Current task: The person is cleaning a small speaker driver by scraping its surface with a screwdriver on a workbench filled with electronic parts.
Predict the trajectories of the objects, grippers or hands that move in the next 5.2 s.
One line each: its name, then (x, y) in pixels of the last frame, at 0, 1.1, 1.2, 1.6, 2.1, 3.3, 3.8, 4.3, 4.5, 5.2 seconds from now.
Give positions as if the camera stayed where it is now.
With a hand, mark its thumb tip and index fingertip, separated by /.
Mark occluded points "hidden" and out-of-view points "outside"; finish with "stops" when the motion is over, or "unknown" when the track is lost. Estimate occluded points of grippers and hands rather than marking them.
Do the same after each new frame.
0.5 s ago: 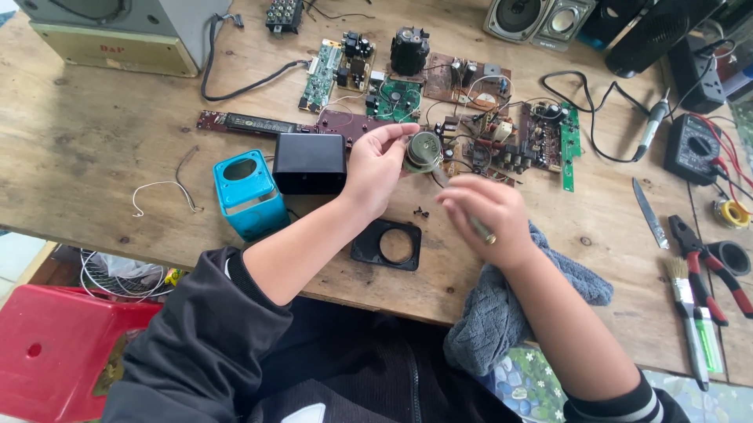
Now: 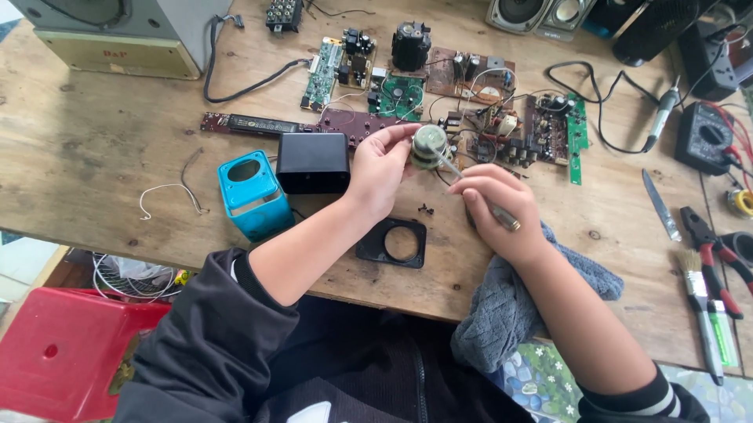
small round speaker driver: (428, 145) (439, 150) (437, 150) (437, 151) (443, 153) (448, 157) (450, 156) (450, 157) (449, 154) (445, 149)
clear-handled screwdriver: (476, 190) (496, 179) (510, 170) (504, 165) (508, 165) (515, 163) (514, 162) (511, 166) (523, 162) (525, 158)
left hand: (410, 140)/(423, 126) (415, 139)/(436, 132) (414, 142)/(435, 134) (415, 144)/(425, 138) (416, 138)/(423, 138) (430, 140)/(440, 139) (430, 141)/(440, 139) (432, 141)/(440, 138) (430, 138)/(439, 135) (429, 134)/(437, 132)
right hand: (465, 190)/(450, 194) (507, 168)/(479, 180) (514, 165)/(485, 175) (525, 157)/(493, 169) (523, 156)/(493, 168) (547, 145)/(508, 160) (548, 146)/(510, 158) (536, 150)/(501, 163) (552, 147)/(515, 154) (554, 146)/(519, 157)

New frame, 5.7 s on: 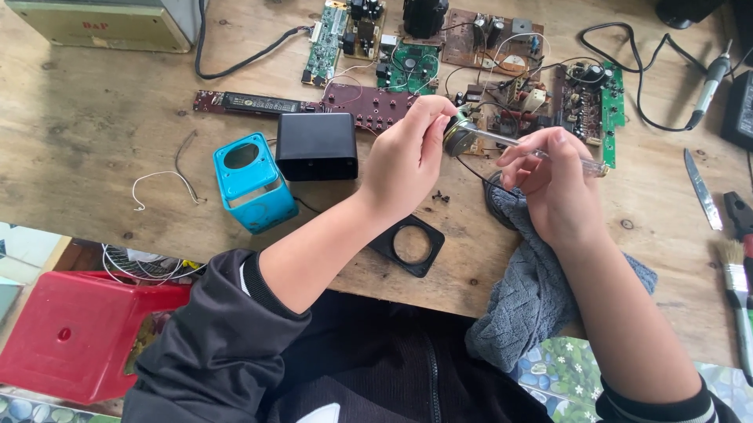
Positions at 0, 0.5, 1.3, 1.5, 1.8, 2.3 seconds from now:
small round speaker driver: (459, 137) (457, 138) (451, 131) (447, 124) (441, 118) (439, 118)
clear-handled screwdriver: (537, 149) (532, 150) (569, 138) (568, 129) (503, 168) (474, 212)
left hand: (438, 117)/(450, 113) (438, 118)/(450, 114) (432, 115)/(438, 104) (424, 108)/(430, 97) (417, 105)/(416, 86) (414, 103)/(427, 104)
right hand: (565, 131)/(526, 146) (562, 130)/(523, 145) (601, 128)/(571, 137) (564, 145)/(553, 127) (496, 183)/(496, 167) (458, 205)/(455, 209)

